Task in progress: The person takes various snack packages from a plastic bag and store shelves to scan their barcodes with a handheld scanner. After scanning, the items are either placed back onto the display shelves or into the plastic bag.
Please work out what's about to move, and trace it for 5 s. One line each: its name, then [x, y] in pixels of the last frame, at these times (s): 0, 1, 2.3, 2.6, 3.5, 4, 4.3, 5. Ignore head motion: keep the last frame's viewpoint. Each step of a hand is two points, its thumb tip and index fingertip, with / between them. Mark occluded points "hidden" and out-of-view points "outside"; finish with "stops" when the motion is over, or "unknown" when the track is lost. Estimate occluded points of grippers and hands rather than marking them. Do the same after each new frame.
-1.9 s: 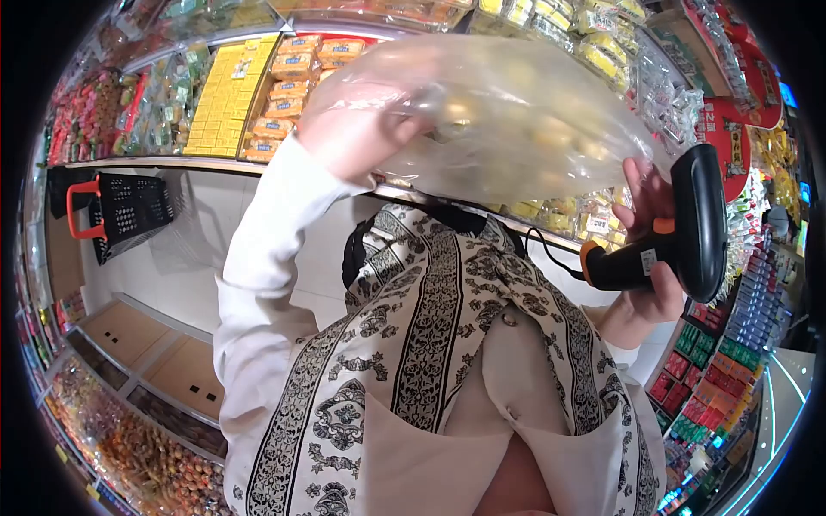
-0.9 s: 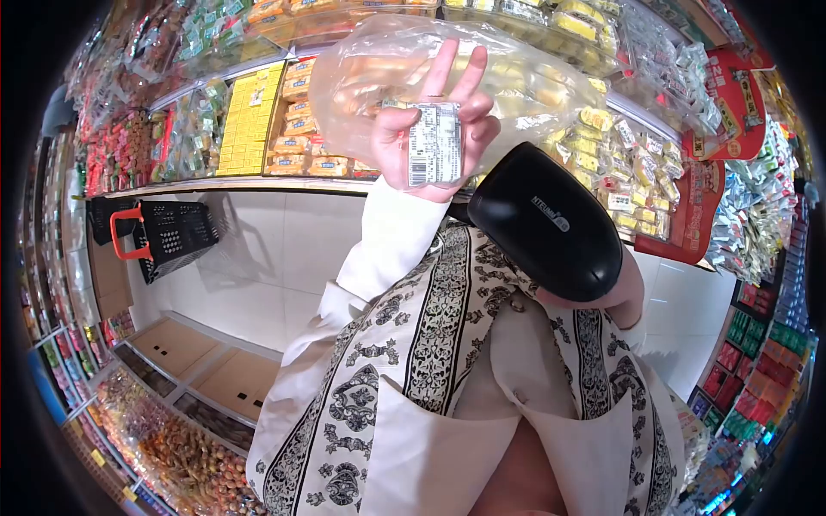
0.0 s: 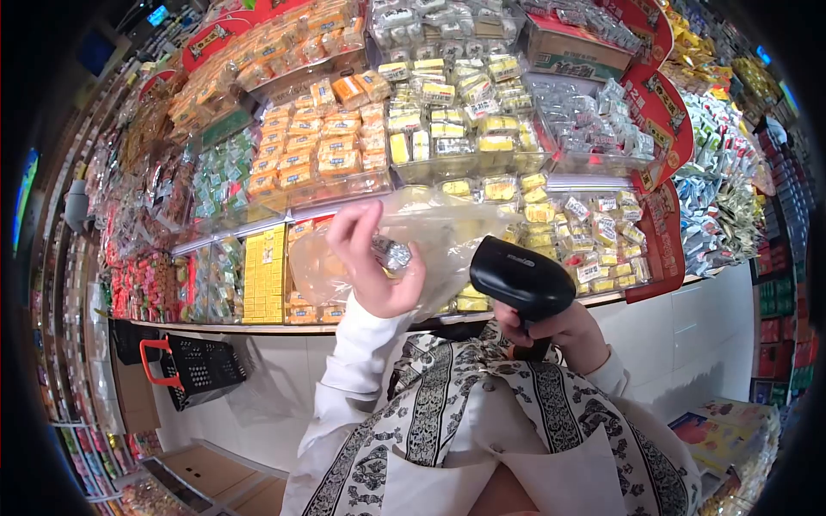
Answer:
clear plastic bag: [407, 248] [407, 248] [376, 265] [334, 256] [325, 235] [270, 150] [392, 129] [464, 176]
black handheld barcode scanner: [523, 281] [533, 205] [483, 222] [495, 204] [525, 141] [404, 98] [493, 92] [613, 221]
left hand: [409, 244]/[362, 196] [430, 17]/[483, 8] [337, 278]/[318, 217] [284, 225]/[277, 218] [229, 152]/[249, 148] [207, 99]/[214, 106] [320, 69]/[326, 75] [435, 213]/[430, 207]
right hand: [535, 339]/[505, 308] [531, 250]/[518, 230] [468, 271]/[466, 246] [476, 247]/[474, 213] [533, 172]/[505, 116] [417, 120]/[394, 93] [500, 95]/[479, 77] [583, 248]/[589, 206]

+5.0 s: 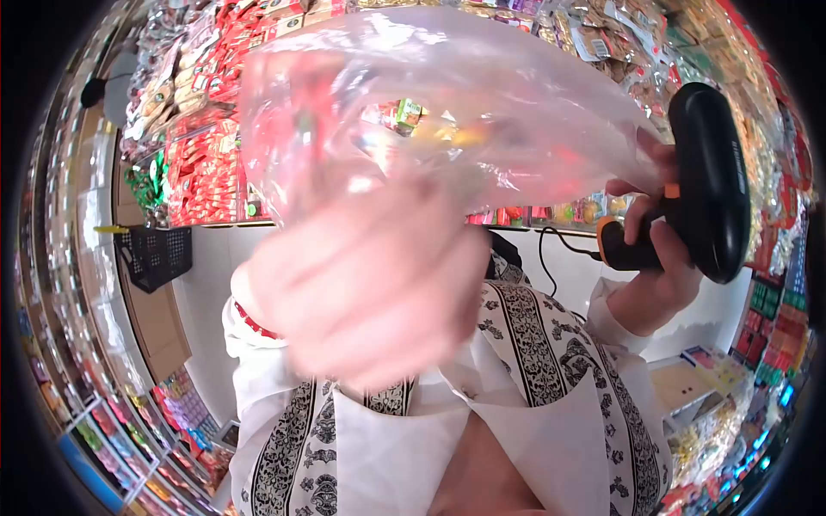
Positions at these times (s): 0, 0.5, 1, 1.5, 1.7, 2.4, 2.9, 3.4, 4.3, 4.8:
clear plastic bag: [445, 116] [460, 165] [438, 154] [431, 153] [469, 159] [450, 149] [476, 151] [464, 170] [455, 159] [446, 153]
black handheld barcode scanner: [697, 191] [658, 163] [655, 156] [632, 138] [662, 173] [641, 161] [663, 183] [677, 223] [648, 225] [615, 193]
left hand: [395, 194]/[383, 194] [432, 221]/[468, 158] [426, 169]/[458, 144] [491, 204]/[525, 178] [459, 161]/[471, 137] [465, 117]/[476, 99] [468, 140]/[479, 121] [435, 159]/[441, 152] [411, 136]/[417, 128] [417, 127]/[418, 117]
right hand: [650, 222]/[652, 136] [619, 193]/[635, 128] [630, 189]/[638, 117] [616, 166]/[620, 102] [650, 193]/[649, 124] [633, 190]/[628, 104] [641, 206]/[652, 117] [654, 249]/[666, 142] [609, 259]/[626, 160] [579, 231]/[605, 149]

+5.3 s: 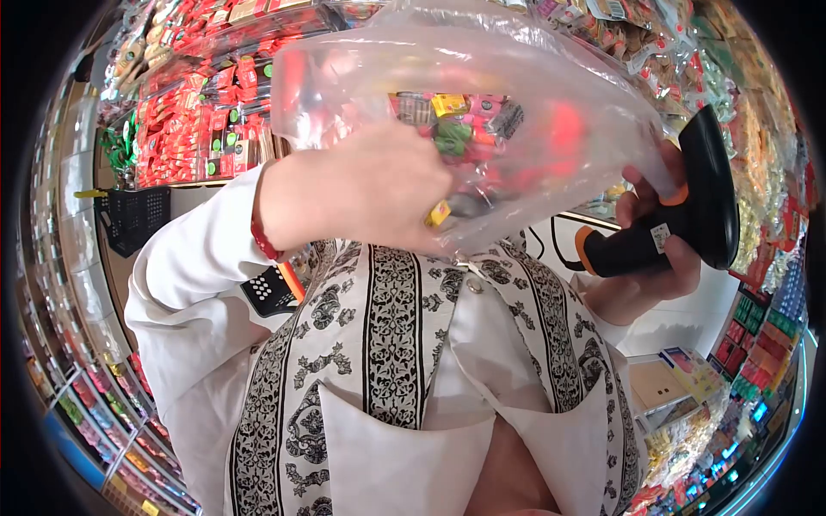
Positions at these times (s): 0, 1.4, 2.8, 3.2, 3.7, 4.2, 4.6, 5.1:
clear plastic bag: [471, 123] [494, 118] [517, 91] [478, 90] [470, 114] [474, 95] stops
black handheld barcode scanner: [690, 204] [694, 229] [694, 189] [612, 115] [680, 211] [606, 163] [619, 155] [600, 192]
small yellow snack box: hidden hidden [510, 90] [380, 72] [492, 115] [536, 161] [545, 146] [452, 110]
small yellow snack box: hidden hidden hidden [373, 145] [467, 177] [498, 207] [490, 153] [450, 149]
small yellow snack box: hidden hidden hidden [357, 195] [441, 210] [467, 227] [471, 205] [434, 181]
left hand: [440, 208]/[424, 177] [480, 141]/[472, 133] [490, 98]/[494, 75] [351, 99]/[420, 90] [476, 132]/[510, 138] [519, 173]/[543, 188] [518, 168]/[536, 120] [421, 71]/[492, 121]
right hand: [680, 237]/[679, 141] [676, 277]/[679, 161] [677, 221]/[681, 134] [584, 138]/[593, 94] [616, 252]/[637, 153] [525, 209]/[557, 167] [532, 183]/[565, 151] [563, 257]/[552, 178]

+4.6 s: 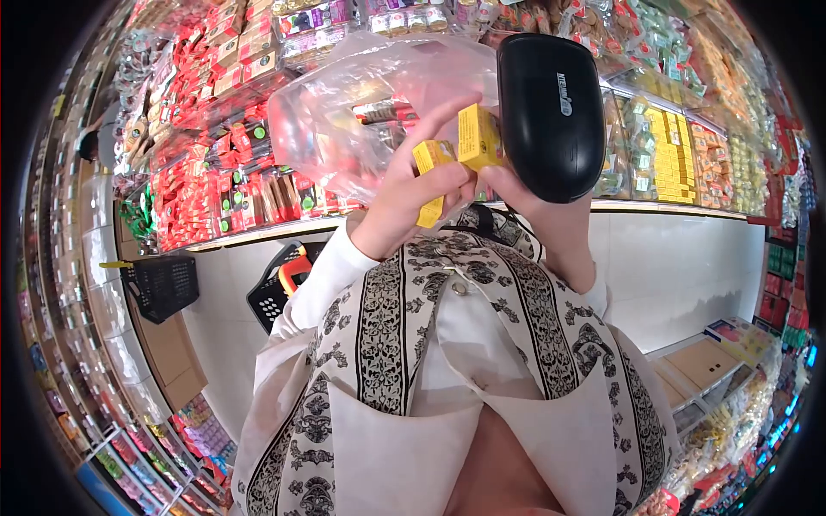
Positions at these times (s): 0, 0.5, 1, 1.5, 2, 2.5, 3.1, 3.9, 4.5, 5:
black handheld barcode scanner: [550, 119] [537, 157] [522, 187] [532, 208] [535, 184] [608, 251] [706, 212] [750, 211] [724, 183] [718, 193]
small yellow snack box: [479, 137] [386, 131] [419, 140] [416, 158] [406, 141] [531, 252] [661, 195] [663, 130] hidden hidden
small yellow snack box: [434, 159] [393, 163] [383, 151] [370, 167] [357, 149] [491, 270] [647, 198] [673, 160] [685, 140] [688, 151]
small yellow snack box: [430, 209] [387, 193] [382, 200] [355, 176] [343, 159] [461, 277] [641, 199] [663, 171] [674, 155] [676, 163]
left hand: [457, 162]/[470, 119] [355, 108]/[419, 129] [407, 179]/[422, 109] [404, 187]/[423, 124] [391, 180]/[420, 115] [512, 250]/[555, 245] [661, 206]/[658, 179] [662, 155]/[660, 139] [686, 135]/[686, 137] [687, 144]/[693, 153]
right hand: [475, 173]/[500, 135] [522, 231]/[490, 161] [541, 270]/[478, 186] [545, 293]/[484, 205] [538, 285]/[503, 167] [589, 296]/[575, 253] [701, 213]/[695, 203] [750, 214]/[745, 205] [724, 194]/[717, 185] [719, 223]/[711, 200]

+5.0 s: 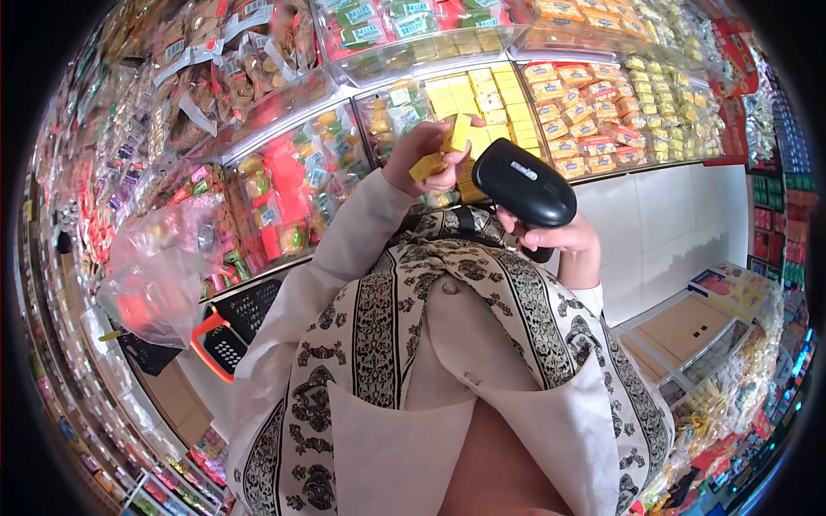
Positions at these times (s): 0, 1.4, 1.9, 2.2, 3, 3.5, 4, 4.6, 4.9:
black handheld barcode scanner: [524, 184] [572, 186] [564, 183] [549, 174] [526, 183] [522, 183] [521, 186] [515, 189] [514, 191]
small yellow snack box: [427, 166] hidden hidden [450, 126] [455, 123] [455, 131] [449, 134] [449, 144] [443, 139]
left hand: [444, 124]/[480, 126] [492, 139]/[475, 125] [484, 149]/[463, 143] [446, 105]/[465, 107] [447, 139]/[459, 118] [453, 150]/[461, 116] [451, 148]/[447, 102] [455, 158]/[470, 127] [441, 156]/[462, 122]
right hand: [528, 241]/[506, 203] [564, 209]/[551, 191] [555, 206]/[545, 190] [542, 199]/[528, 179] [525, 232]/[501, 197] [521, 229]/[496, 192] [522, 233]/[495, 197] [515, 234]/[494, 206] [513, 237]/[494, 207]

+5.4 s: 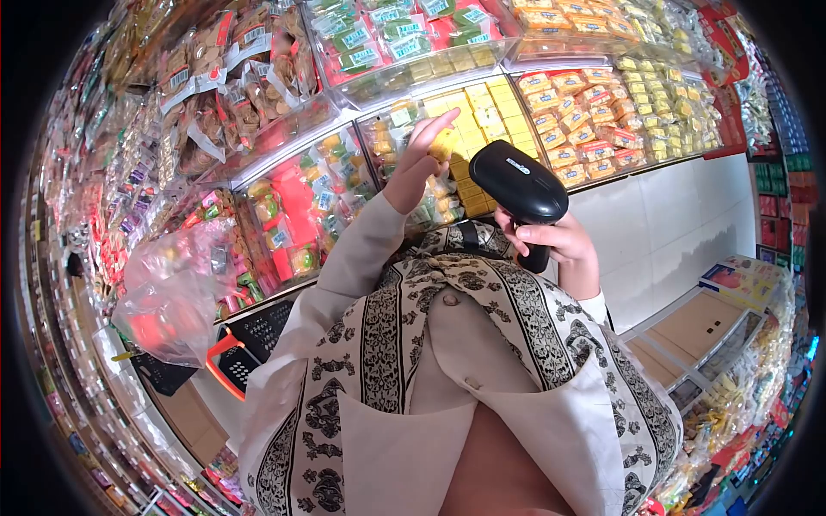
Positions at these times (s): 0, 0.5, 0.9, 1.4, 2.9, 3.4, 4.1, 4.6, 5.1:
clear plastic bag: [174, 297] [174, 297] [174, 297] [174, 297] [159, 284] [165, 273] [148, 311] [145, 325] [122, 356]
black handheld barcode scanner: [519, 187] [504, 194] [608, 192] [601, 197] [247, 282] [262, 300] [247, 313] [252, 313] [251, 305]
small yellow snack box: [443, 143] [454, 150] [496, 158] hidden hidden hidden hidden hidden hidden
left hand: [436, 163]/[454, 115] [446, 171]/[469, 125] [483, 174]/[503, 171] [494, 176]/[496, 161] [164, 278]/[165, 270] [161, 259]/[163, 251] [148, 287]/[149, 276] [137, 297]/[137, 286] [143, 417]/[149, 415]
right hand: [521, 235]/[499, 207] [508, 243]/[495, 206] [595, 207]/[587, 193] [590, 210]/[581, 195] [250, 310]/[256, 287] [261, 322]/[267, 302] [249, 334]/[253, 315] stops

